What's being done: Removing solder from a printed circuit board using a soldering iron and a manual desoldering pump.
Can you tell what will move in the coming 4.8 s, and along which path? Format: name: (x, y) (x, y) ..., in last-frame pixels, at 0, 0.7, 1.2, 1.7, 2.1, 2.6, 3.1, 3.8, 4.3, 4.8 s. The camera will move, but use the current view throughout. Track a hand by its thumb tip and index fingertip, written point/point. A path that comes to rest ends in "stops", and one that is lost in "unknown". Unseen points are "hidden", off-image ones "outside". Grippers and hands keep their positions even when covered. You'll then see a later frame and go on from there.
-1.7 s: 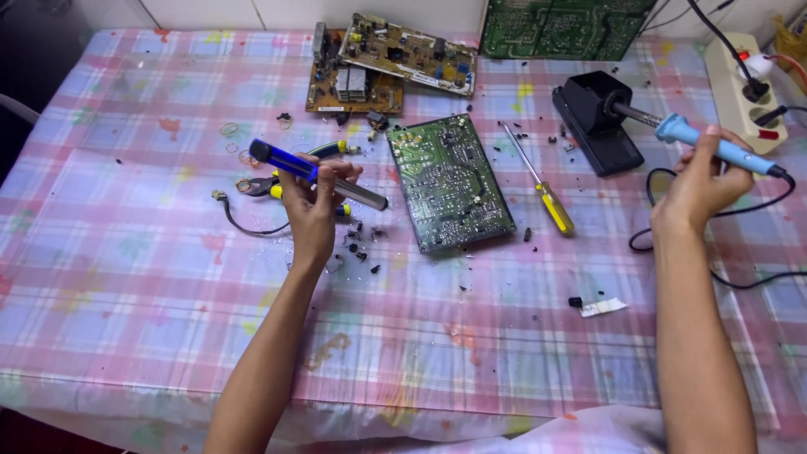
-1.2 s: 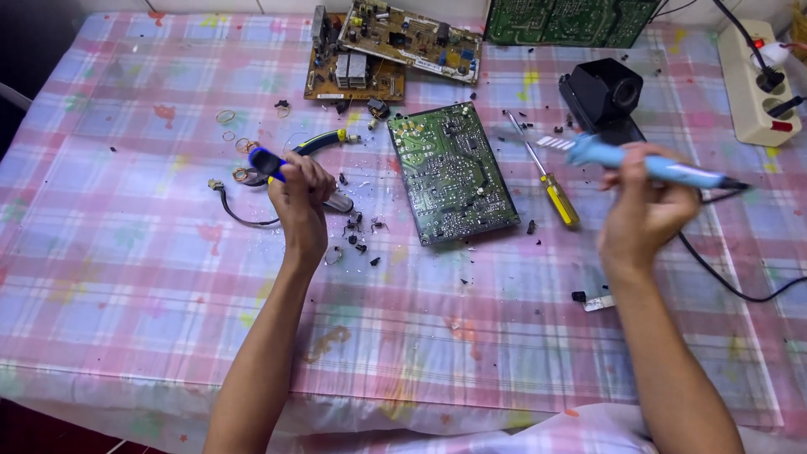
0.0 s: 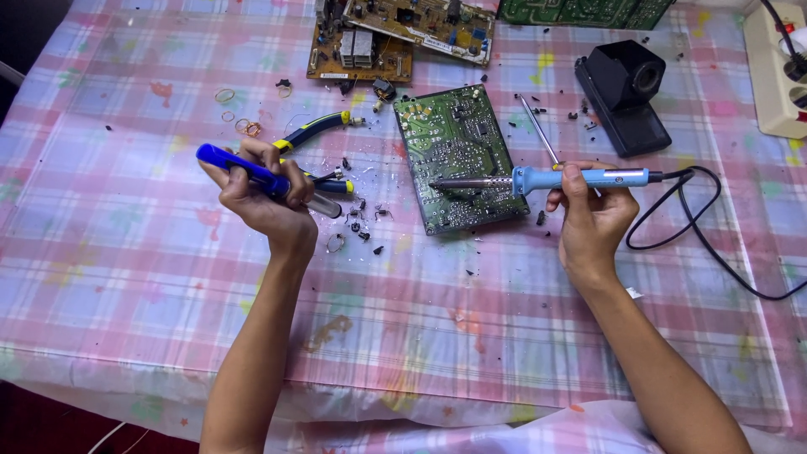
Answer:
blue and silver desoldering pump: (275, 183) (280, 184) (278, 180) (324, 156) (342, 155) (341, 153) (339, 152) (307, 123) (305, 143) (304, 144)
light blue soldering iron: (542, 180) (533, 183) (531, 184) (520, 165) (480, 148) (445, 149) (432, 138) (444, 121) (447, 115) (449, 116)
left hand: (228, 164)/(229, 156) (216, 168)/(266, 154) (212, 169)/(267, 156) (338, 147)/(318, 137) (355, 154)/(340, 143) (356, 153)/(339, 137) (349, 149)/(334, 141) (286, 102)/(291, 88) (289, 118)/(311, 108) (284, 115)/(311, 107)
right hand: (569, 164)/(569, 166) (560, 168)/(560, 170) (560, 168)/(559, 170) (533, 141)/(537, 148) (482, 130)/(487, 132) (433, 144)/(446, 140) (416, 137)/(429, 129) (426, 130)/(439, 125) (428, 122)/(436, 120) (428, 123)/(436, 123)

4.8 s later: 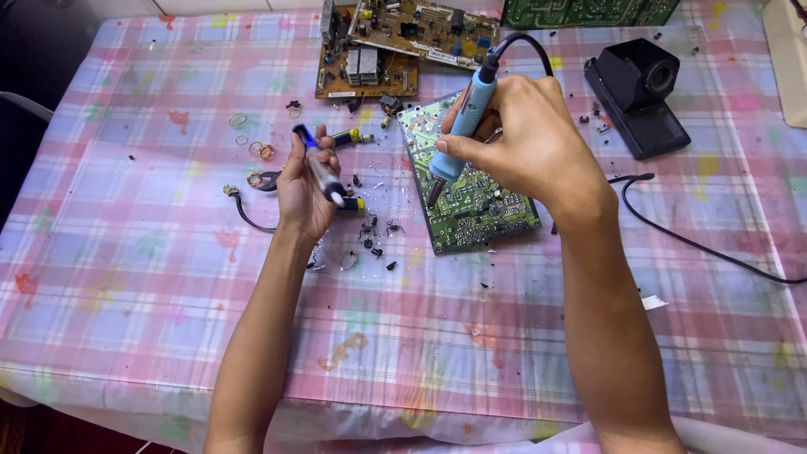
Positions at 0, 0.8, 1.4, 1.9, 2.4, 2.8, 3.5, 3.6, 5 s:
blue and silver desoldering pump: (318, 164) (317, 160) (271, 135) (329, 156) (330, 152) (347, 154) (338, 178) (343, 179) (316, 130)
left hand: (297, 137)/(322, 127) (301, 138)/(308, 141) (283, 130)/(316, 135) (339, 150)/(342, 146) (341, 153)/(343, 141) (346, 155)/(351, 149) (348, 158)/(336, 151) (350, 157)/(340, 151) (345, 148)/(334, 142)

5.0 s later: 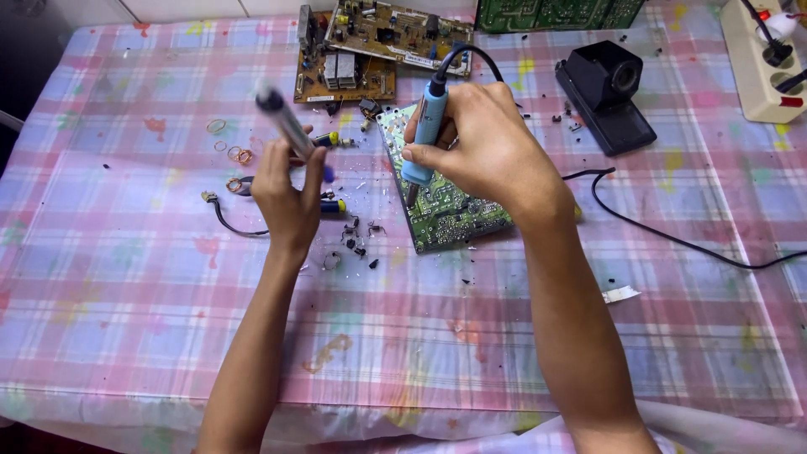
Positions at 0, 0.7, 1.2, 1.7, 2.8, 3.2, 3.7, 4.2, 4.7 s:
blue and silver desoldering pump: (293, 131) (290, 117) (257, 132) (246, 161) (234, 183) (235, 183) (227, 151) (241, 148) (222, 149)
light blue soldering iron: (424, 143) (426, 140) (426, 142) (423, 142) (422, 143) (422, 143) (432, 137) (727, 32) (753, 71)
left hand: (322, 148)/(311, 142) (287, 148)/(274, 124) (255, 132)/(230, 123) (204, 135)/(215, 104) (188, 169)/(220, 167) (174, 168)/(231, 169) (243, 139)/(220, 126) (259, 137)/(230, 132) (229, 138)/(208, 138)
right hand: (401, 149)/(408, 147) (402, 149)/(407, 143) (403, 151)/(409, 147) (403, 150)/(407, 148) (399, 150)/(405, 152) (399, 152)/(405, 149) (412, 144)/(417, 130) outside/(778, 25) (797, 52)/(785, 60)

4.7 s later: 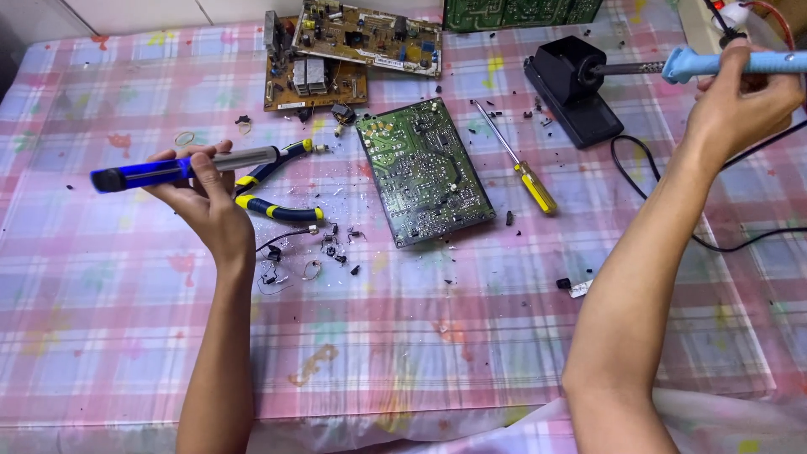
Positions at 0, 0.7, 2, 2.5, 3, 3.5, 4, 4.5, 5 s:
blue and silver desoldering pump: (189, 166) (163, 176) (135, 152) (169, 196) (151, 188) (370, 201) (402, 226) stops
light blue soldering iron: (706, 64) (678, 100) (662, 115) stops
left hand: (195, 156)/(173, 156) (164, 165)/(139, 166) (148, 162)/(136, 163) (208, 197)/(184, 185) (182, 184)/(167, 177) (402, 211)/(393, 202) (416, 226)/(421, 209) (417, 225)/(412, 217) (421, 229)/(413, 223)
right hand: (746, 44)/(735, 52) (699, 83)/(706, 123) (666, 59)/(666, 56) unknown

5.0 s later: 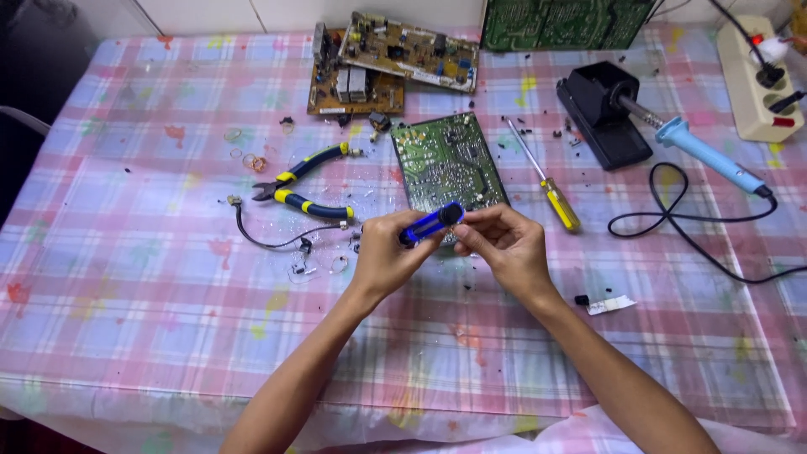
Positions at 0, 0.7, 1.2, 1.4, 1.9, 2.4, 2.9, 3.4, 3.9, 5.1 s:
blue and silver desoldering pump: (426, 227) (433, 227) (432, 229) (423, 224) (429, 234) (430, 234) (419, 231) (431, 243) (435, 251) (435, 260)
small copper wire coil: (459, 227) (452, 233) (453, 234) (469, 218) (460, 233) (463, 234) (456, 229) (460, 227) (456, 231) (459, 248)
left hand: (445, 232)/(438, 226) (439, 239)/(437, 233) (439, 240)/(437, 238) (434, 235)/(433, 232) (452, 240)/(447, 226) (454, 238)/(449, 228) (442, 232)/(437, 227) (455, 243)/(454, 229) (451, 248)/(450, 233) (453, 260)/(455, 245)
right hand: (458, 231)/(461, 215) (456, 236)/(462, 226) (459, 234)/(461, 226) (474, 219)/(475, 210) (466, 229)/(464, 222) (473, 226)/(473, 219) (468, 227)/(470, 225) (469, 231)/(470, 225) (460, 237)/(461, 224) (471, 241)/(466, 245)

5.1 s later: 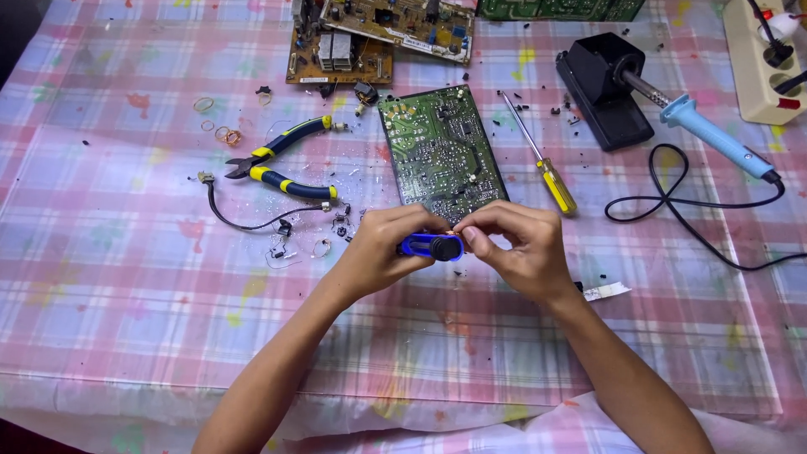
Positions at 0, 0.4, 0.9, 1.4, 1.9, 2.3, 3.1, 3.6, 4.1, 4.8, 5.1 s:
blue and silver desoldering pump: (426, 246) (421, 248) (411, 236) (407, 224) (413, 230) (418, 235) (407, 230) (401, 222) (430, 252) (412, 234) (409, 230)
small copper wire coil: (453, 233) (452, 235) (439, 221) (443, 225) (441, 245) (448, 252) (443, 239) (435, 223) (454, 225) (447, 238) (443, 238)
left hand: (445, 247)/(449, 231) (442, 241)/(447, 230) (437, 235)/(432, 220) (437, 226)/(417, 231) (438, 238)/(424, 247) (443, 246)/(431, 254) (439, 232)/(420, 242) (428, 225)/(409, 227) (447, 239)/(448, 231) (440, 241)/(435, 228) (434, 237)/(419, 237)
right hand: (466, 227)/(460, 231) (456, 239)/(451, 245) (457, 225)/(440, 227) (447, 232)/(454, 199) (462, 233)/(452, 238) (464, 237)/(460, 234) (463, 221)/(450, 229) (468, 218)/(448, 210) (460, 221)/(461, 222) (449, 236)/(448, 228) (452, 232)/(446, 228)

